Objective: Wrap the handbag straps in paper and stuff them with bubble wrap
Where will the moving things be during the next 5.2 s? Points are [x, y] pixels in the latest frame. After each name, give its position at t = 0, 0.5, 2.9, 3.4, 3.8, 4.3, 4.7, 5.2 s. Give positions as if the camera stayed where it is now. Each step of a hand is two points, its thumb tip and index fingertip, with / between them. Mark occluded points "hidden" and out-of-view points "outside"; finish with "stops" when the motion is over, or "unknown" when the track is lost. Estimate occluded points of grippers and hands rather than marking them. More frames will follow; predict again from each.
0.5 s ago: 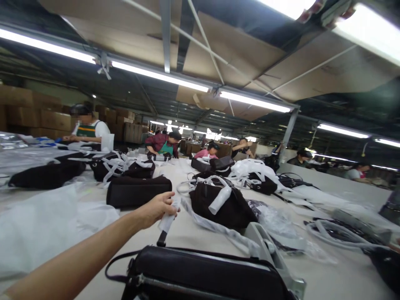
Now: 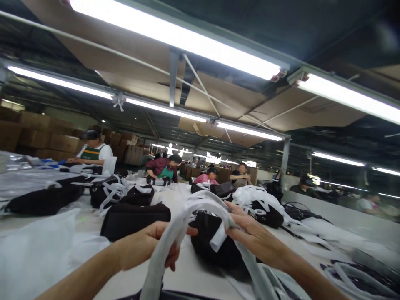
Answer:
black handbag with paper-wrapped handles: [178, 296] [137, 296] hidden hidden [199, 267] [185, 259] [196, 258] [208, 256]
narrow white paper strip: hidden hidden [77, 254] [93, 217] [167, 188] [188, 234] [198, 209] [196, 201]
left hand: [176, 256]/[194, 235] [179, 178]/[194, 200] unknown

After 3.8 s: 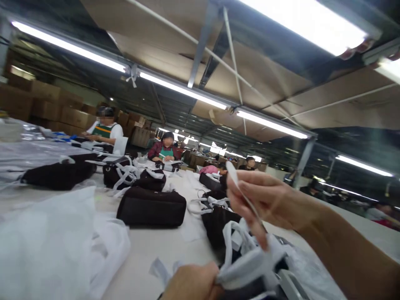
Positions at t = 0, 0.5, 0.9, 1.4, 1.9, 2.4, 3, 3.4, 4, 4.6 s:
black handbag with paper-wrapped handles: [250, 289] [259, 298] [270, 295] [281, 291] hidden hidden hidden hidden outside outside
narrow white paper strip: [244, 196] [233, 245] [246, 215] [251, 207] [281, 186] [278, 184] [261, 187] [261, 180] [261, 177] [259, 181]
left hand: [225, 287]/[220, 293] [251, 189]/[235, 207] [252, 193]/[233, 196] [243, 180]/[238, 189] [275, 187]/[264, 189] [273, 178]/[266, 179] [253, 177]/[253, 184] [252, 174]/[253, 183] [262, 168]/[259, 176] [263, 174]/[259, 176]
right hand: [239, 189]/[238, 205] [220, 234]/[224, 233] [230, 194]/[233, 192] [257, 210]/[257, 207] [318, 188]/[280, 184] [293, 178]/[266, 189] [267, 182]/[251, 188] [268, 175]/[258, 177] [263, 158]/[259, 164] [264, 154]/[258, 162]

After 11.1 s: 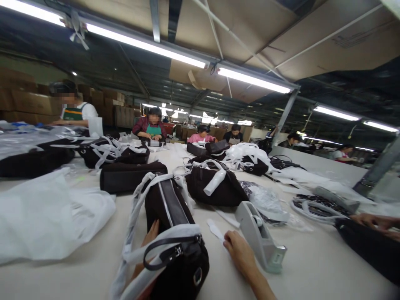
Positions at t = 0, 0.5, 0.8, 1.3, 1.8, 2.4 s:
black handbag with paper-wrapped handles: hidden [167, 226] [171, 229] [180, 235] [189, 236] [188, 231]
right hand: [228, 242]/[225, 242] [167, 257]/[168, 214] [232, 287]/[219, 244] outside [279, 299]/[275, 299] outside

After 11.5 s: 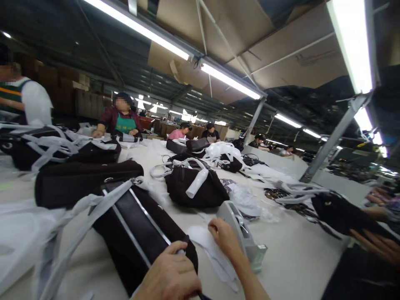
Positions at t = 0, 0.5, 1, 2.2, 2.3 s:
black handbag with paper-wrapped handles: [143, 233] [140, 222] [134, 216] [118, 213] [118, 213]
white paper wrapping strip: [203, 238] [202, 230] [212, 229] stops
left hand: [199, 284]/[198, 294] [184, 263]/[193, 270] [187, 236]/[192, 245] [177, 222]/[183, 228] [177, 223]/[183, 228]

